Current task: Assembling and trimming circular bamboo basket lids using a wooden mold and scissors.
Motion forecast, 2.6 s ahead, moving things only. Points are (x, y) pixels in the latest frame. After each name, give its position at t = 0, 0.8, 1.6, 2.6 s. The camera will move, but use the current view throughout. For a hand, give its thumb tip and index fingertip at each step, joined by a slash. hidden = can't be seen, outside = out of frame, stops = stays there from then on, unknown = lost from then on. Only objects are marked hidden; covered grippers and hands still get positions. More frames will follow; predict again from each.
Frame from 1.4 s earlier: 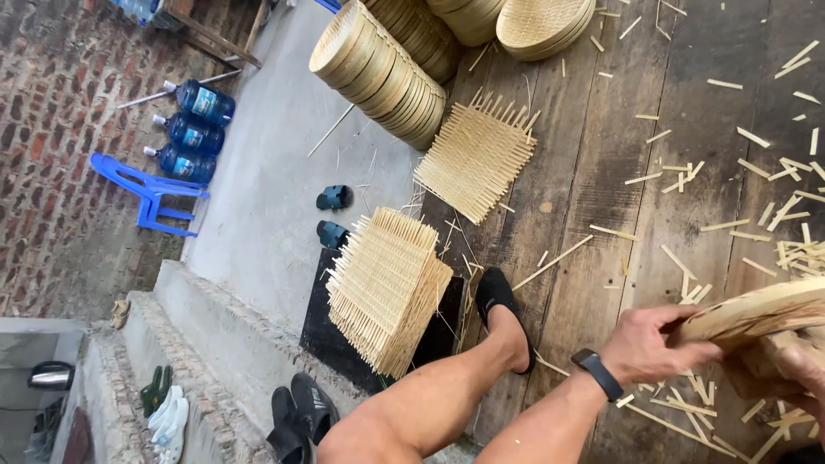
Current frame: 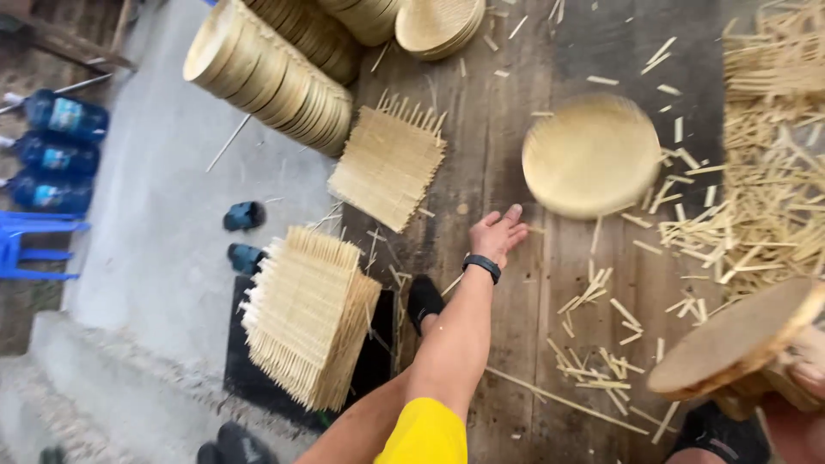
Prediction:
round wooden mold: (740, 340) (642, 306) (646, 301) (658, 293)
square woven bamboo mat: (388, 165) (388, 165) (407, 189) (331, 300)
left hand: (522, 216)/(511, 213) (427, 197)/(400, 209) (429, 223)/(414, 224) (366, 368)/(327, 313)
right hand: outside/(806, 356) (681, 373)/(670, 377) (684, 376)/(687, 377) (715, 367)/(712, 373)

